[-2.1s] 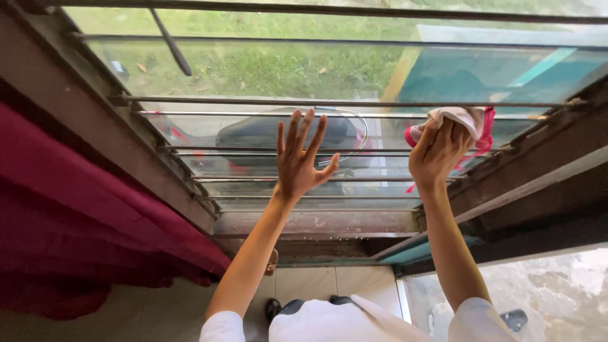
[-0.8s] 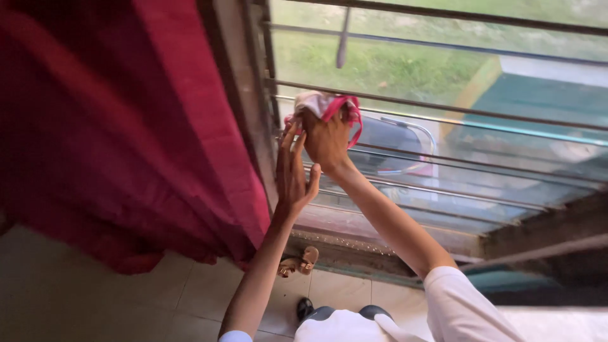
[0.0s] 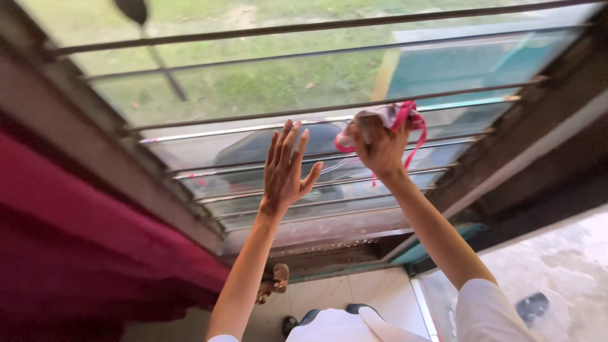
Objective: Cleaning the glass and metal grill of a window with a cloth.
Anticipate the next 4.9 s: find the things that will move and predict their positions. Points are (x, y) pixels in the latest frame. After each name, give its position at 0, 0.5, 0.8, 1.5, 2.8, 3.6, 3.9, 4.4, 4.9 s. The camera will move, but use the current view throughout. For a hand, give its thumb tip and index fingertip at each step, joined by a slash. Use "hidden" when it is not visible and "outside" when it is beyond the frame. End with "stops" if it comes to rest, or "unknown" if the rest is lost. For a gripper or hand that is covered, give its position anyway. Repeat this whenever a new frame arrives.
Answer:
white cloth with pink trim: (385, 119) (489, 105) (479, 111) (438, 132) (349, 138) (202, 153) (213, 153) (268, 147) (385, 141)
left hand: (320, 161)/(306, 130) (343, 142)/(331, 118) (346, 144)/(333, 115) (344, 139)/(336, 114) (279, 167)/(266, 138) (203, 199)/(150, 170) (200, 201)/(150, 174) (246, 188)/(219, 152) (316, 182)/(305, 138)
right hand: (354, 127)/(356, 121) (447, 99)/(460, 106) (437, 104)/(444, 104) (415, 139)/(419, 128) (327, 154)/(323, 134) (192, 183)/(183, 168) (206, 176)/(196, 165) (252, 163)/(245, 146) (360, 154)/(368, 138)

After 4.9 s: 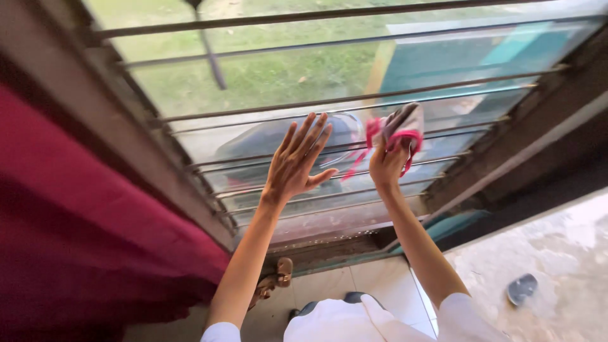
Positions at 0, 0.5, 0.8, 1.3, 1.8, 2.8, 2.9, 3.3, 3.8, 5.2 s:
white cloth with pink trim: (399, 128) (417, 130) (463, 125) (429, 130) (476, 112) (245, 140) (235, 152) (241, 133) (377, 126) (503, 92)
left hand: (337, 169)/(329, 124) (381, 147)/(395, 115) (385, 148)/(394, 113) (385, 154)/(396, 116) (382, 157)/(380, 113) (232, 188)/(195, 163) (224, 197)/(186, 174) (243, 198)/(216, 171) (299, 178)/(290, 147) (365, 140)/(361, 108)
right hand: (374, 141)/(382, 125) (401, 139)/(407, 122) (451, 127)/(451, 120) (409, 132)/(407, 130) (454, 117)/(464, 103) (228, 181)/(228, 167) (219, 187)/(219, 168) (227, 173)/(222, 152) (346, 138)/(361, 122) (453, 109)/(471, 90)

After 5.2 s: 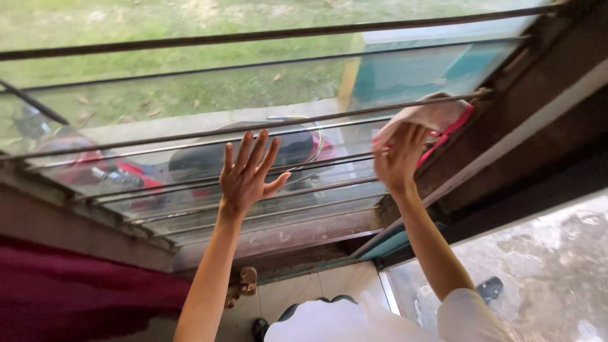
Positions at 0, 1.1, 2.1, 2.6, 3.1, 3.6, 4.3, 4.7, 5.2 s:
white cloth with pink trim: (429, 119) (310, 140) (65, 184) (137, 146) (285, 104) (332, 92) (414, 89) (446, 91) (451, 88)
left hand: (288, 169)/(277, 137) (293, 186)/(271, 139) (75, 238)/(20, 224) (137, 204)/(98, 178) (210, 181)/(196, 149) (252, 159)/(230, 117) (263, 144)/(250, 108) (268, 142)/(253, 107) (278, 147)/(250, 107)
right hand: (377, 137)/(401, 115) (272, 192)/(283, 142) (53, 246)/(58, 200) (110, 189)/(128, 152) (265, 122)/(283, 98) (301, 114)/(302, 96) (386, 103)/(402, 79) (430, 107)/(438, 92) (422, 115)/(430, 92)

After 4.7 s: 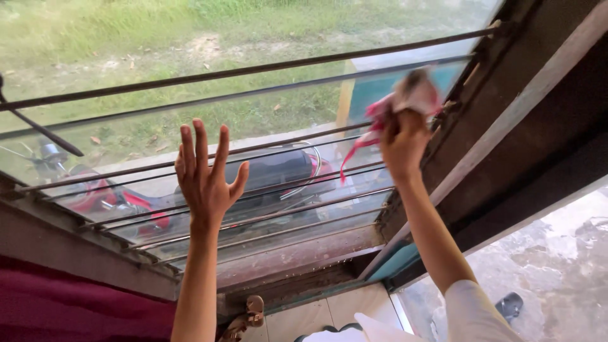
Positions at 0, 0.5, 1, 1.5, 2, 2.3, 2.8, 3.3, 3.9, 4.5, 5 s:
white cloth with pink trim: (409, 99) (410, 96) (326, 82) (167, 107) (67, 152) outside (16, 149) (25, 136) (30, 130) (31, 150) (115, 144)
left hand: (245, 158)/(225, 127) (253, 162)/(222, 126) (250, 176)/(214, 128) (165, 210)/(105, 169) (87, 240)/(10, 202) (104, 250)/(23, 211) (110, 255)/(24, 221) (102, 263)/(22, 222) (113, 253)/(24, 222) (114, 254)/(29, 217) (119, 226)/(47, 190)
right hand: (397, 115)/(402, 101) (389, 123)/(392, 101) (317, 111)/(304, 92) (170, 134)/(154, 112) (93, 172)/(49, 166) (33, 183)/outside (32, 178)/(6, 157) (48, 160)/(26, 154) (66, 154)/(18, 149) (44, 179)/(21, 162) (129, 173)/(83, 146)

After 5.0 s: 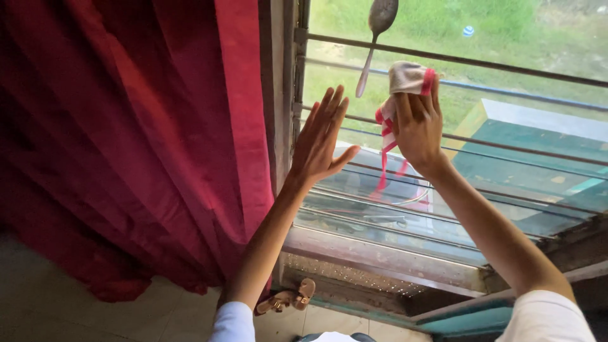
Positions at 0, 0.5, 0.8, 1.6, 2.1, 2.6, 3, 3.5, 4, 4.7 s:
white cloth with pink trim: (407, 85) (460, 94) (523, 113) outside outside outside outside outside (546, 110) (432, 69)
left hand: (361, 146)/(344, 97) (387, 151)/(382, 104) (418, 161)/(422, 118) (520, 161)/(536, 122) (546, 150)/(565, 106) (560, 145)/(566, 102) (569, 159)/(571, 104) (574, 163)/(574, 105) (512, 155)/(523, 105) (422, 134)/(409, 87)
right hand: (387, 111)/(392, 78) (448, 109)/(447, 88) (504, 126)/(509, 104) outside outside (585, 128)/outside outside outside (516, 124)/(518, 111) (403, 96)/(406, 62)

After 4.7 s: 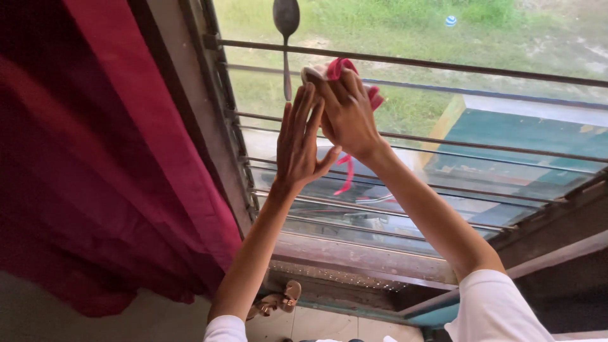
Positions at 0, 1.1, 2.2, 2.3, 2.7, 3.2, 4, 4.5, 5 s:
white cloth with pink trim: (342, 76) (460, 120) (524, 50) (541, 44) (524, 40) (503, 29) (498, 23) (505, 29) (507, 31)
metal spoon: (286, 49) (286, 49) (286, 49) (286, 49) (286, 49) (286, 49) (289, 61) (297, 44) (302, 44)
left hand: (341, 144)/(318, 98) (385, 149)/(379, 100) (426, 105)/(425, 47) (432, 99)/(431, 40) (418, 101)/(429, 54) (303, 85)/(285, 80) (294, 77)/(290, 82) (303, 58)/(293, 62) (304, 69)/(299, 70)
right hand: (319, 106)/(312, 72) (434, 136)/(447, 114) (499, 85)/(499, 62) (491, 76)/(493, 70) (486, 66)/(486, 48) (478, 49)/(472, 68) (479, 54)/(467, 72) (485, 57)/(471, 72) (489, 58)/(475, 68)

